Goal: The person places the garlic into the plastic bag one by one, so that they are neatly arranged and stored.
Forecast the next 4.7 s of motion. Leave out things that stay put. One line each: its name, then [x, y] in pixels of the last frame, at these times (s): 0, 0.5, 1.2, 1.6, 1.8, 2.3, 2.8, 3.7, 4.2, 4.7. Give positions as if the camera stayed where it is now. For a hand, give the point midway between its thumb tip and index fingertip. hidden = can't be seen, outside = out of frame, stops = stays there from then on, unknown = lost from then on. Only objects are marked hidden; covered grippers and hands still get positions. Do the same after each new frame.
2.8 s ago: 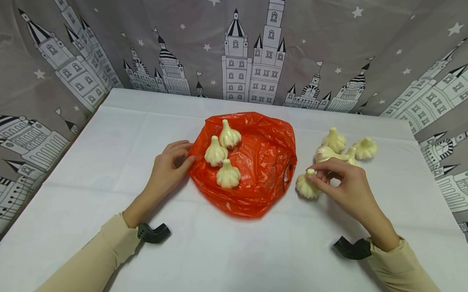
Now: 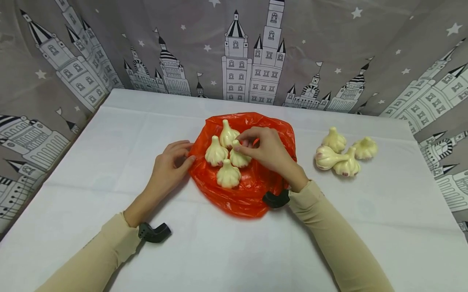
right hand: [227, 146] [231, 143] [251, 148] [271, 146] [284, 143] [318, 136] [368, 126] [357, 141] stops

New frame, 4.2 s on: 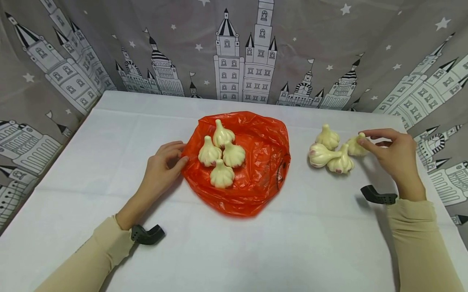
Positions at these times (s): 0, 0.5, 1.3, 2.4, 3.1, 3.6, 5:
white garlic bulb: [358, 145] [359, 149] [358, 149] [357, 134] [326, 128] [291, 126] [249, 133]
right hand: [352, 136] [352, 137] [350, 137] [353, 119] [320, 111] [284, 110] [239, 120]

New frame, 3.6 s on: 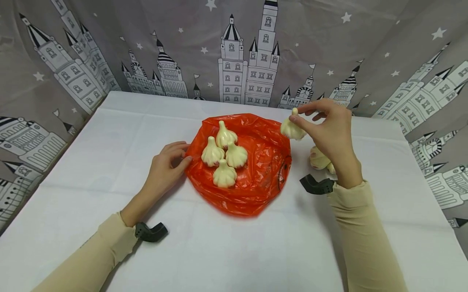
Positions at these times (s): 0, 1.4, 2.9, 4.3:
white garlic bulb: [293, 127] [252, 134] [250, 139] [250, 139]
right hand: [286, 112] [243, 122] [253, 120] [329, 139]

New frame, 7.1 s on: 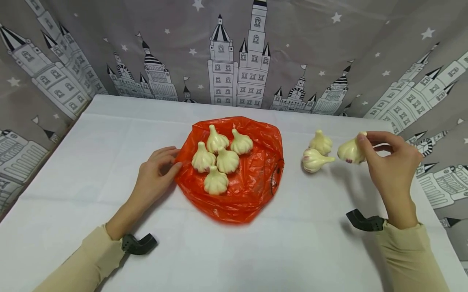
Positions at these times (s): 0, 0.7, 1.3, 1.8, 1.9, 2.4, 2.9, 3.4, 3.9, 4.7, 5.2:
white garlic bulb: [352, 150] [330, 148] [291, 154] [262, 167] [257, 170] [244, 182] [242, 183] [240, 180] stops
right hand: [354, 135] [329, 131] [289, 140] [256, 154] [250, 157] [234, 170] [231, 173] [236, 167] [251, 159] [305, 146] [323, 148]

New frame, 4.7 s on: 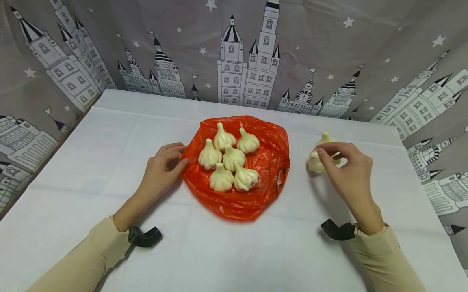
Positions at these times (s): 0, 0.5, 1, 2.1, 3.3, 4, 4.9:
white garlic bulb: [316, 163] [316, 163] [317, 162] [311, 164] [305, 157] [273, 156] [257, 163]
right hand: [312, 147] [330, 151] [322, 161] [316, 158] [305, 151] [269, 148] [245, 156]

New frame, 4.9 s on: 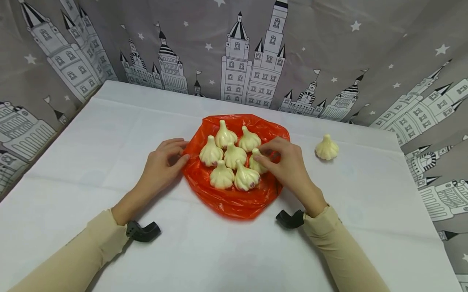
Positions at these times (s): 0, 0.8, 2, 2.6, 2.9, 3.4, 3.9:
white garlic bulb: [327, 148] [327, 148] [327, 148] [329, 146] [330, 144] [323, 142] [313, 140]
right hand: [247, 155] [250, 148] [326, 135] [321, 139] [322, 137] [313, 136] [303, 134]

